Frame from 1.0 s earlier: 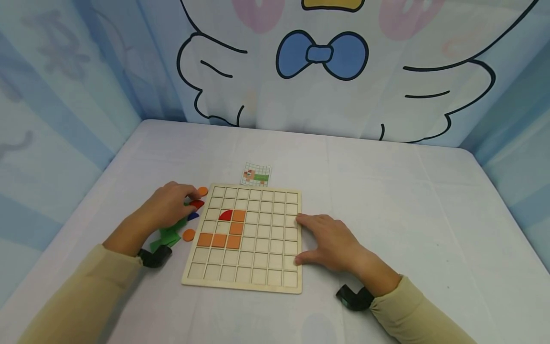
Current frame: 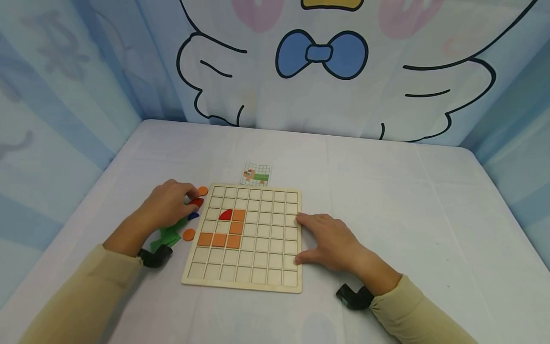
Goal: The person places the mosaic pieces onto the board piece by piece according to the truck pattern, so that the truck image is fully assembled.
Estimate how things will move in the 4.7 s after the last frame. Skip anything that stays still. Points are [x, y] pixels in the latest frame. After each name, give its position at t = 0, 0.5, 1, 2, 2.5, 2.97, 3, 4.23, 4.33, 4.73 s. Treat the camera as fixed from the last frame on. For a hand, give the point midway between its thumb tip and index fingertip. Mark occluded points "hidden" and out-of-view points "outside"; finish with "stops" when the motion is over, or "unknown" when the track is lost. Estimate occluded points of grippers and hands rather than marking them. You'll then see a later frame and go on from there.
red quarter-circle tile: [198, 203] [199, 204] [203, 207] [209, 222] stops
left hand: [201, 202] [203, 204] [209, 209] [215, 224] [216, 223] [216, 224] [216, 224] [213, 225] [212, 223] [203, 217]

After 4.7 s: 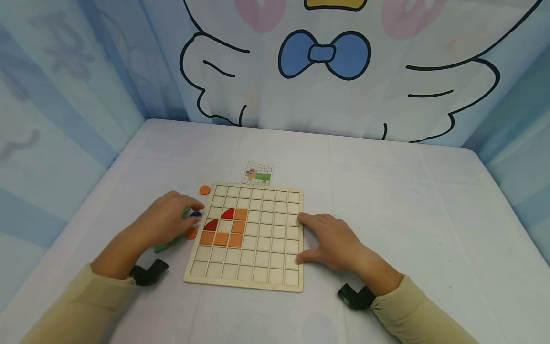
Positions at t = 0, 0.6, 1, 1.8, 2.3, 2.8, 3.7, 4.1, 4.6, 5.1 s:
blue semicircle tile: [195, 214] [196, 213] [197, 213] [198, 214] [201, 214] [210, 220] [221, 224] [225, 226] stops
left hand: [205, 215] [201, 213] [201, 214] [201, 214] [204, 214] [213, 219] [225, 223] stops

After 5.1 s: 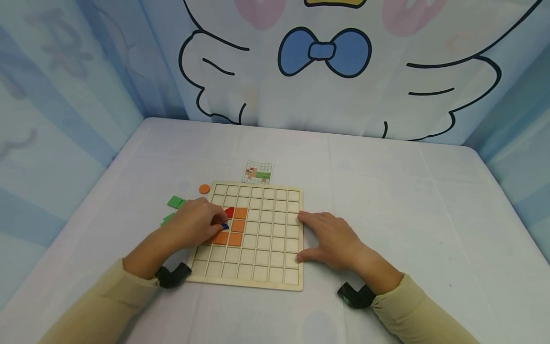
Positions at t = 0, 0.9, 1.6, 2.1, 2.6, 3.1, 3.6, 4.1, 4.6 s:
green square tile: hidden hidden hidden [170, 233] [170, 233] [170, 234] [175, 233] [191, 233] [217, 235]
left hand: [227, 223] [206, 217] [192, 223] [181, 232] [173, 234] [172, 236] [178, 236] [195, 233] [221, 235]

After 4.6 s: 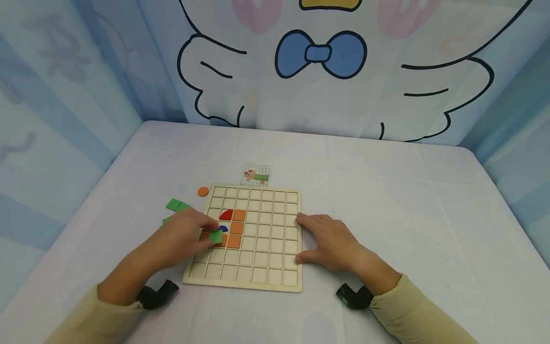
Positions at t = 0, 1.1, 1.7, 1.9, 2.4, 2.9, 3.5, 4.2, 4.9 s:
green square tile: [216, 237] [246, 241] stops
left hand: [220, 237] [249, 240] [250, 241] [251, 242] [252, 243] [243, 236] [208, 223] [183, 219] [174, 223]

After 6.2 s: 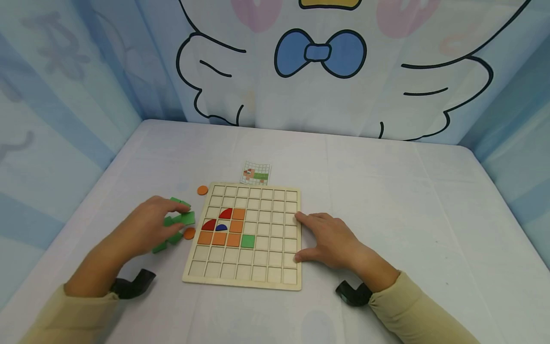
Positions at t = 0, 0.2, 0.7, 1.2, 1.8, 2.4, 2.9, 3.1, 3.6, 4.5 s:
green square tile: [187, 219] [194, 220] [212, 226] [229, 235] [247, 239] [255, 240] [258, 241] [260, 241] stops
left hand: [192, 221] [198, 221] [215, 228] [231, 234] [248, 235] [256, 237] [260, 237] [262, 239] stops

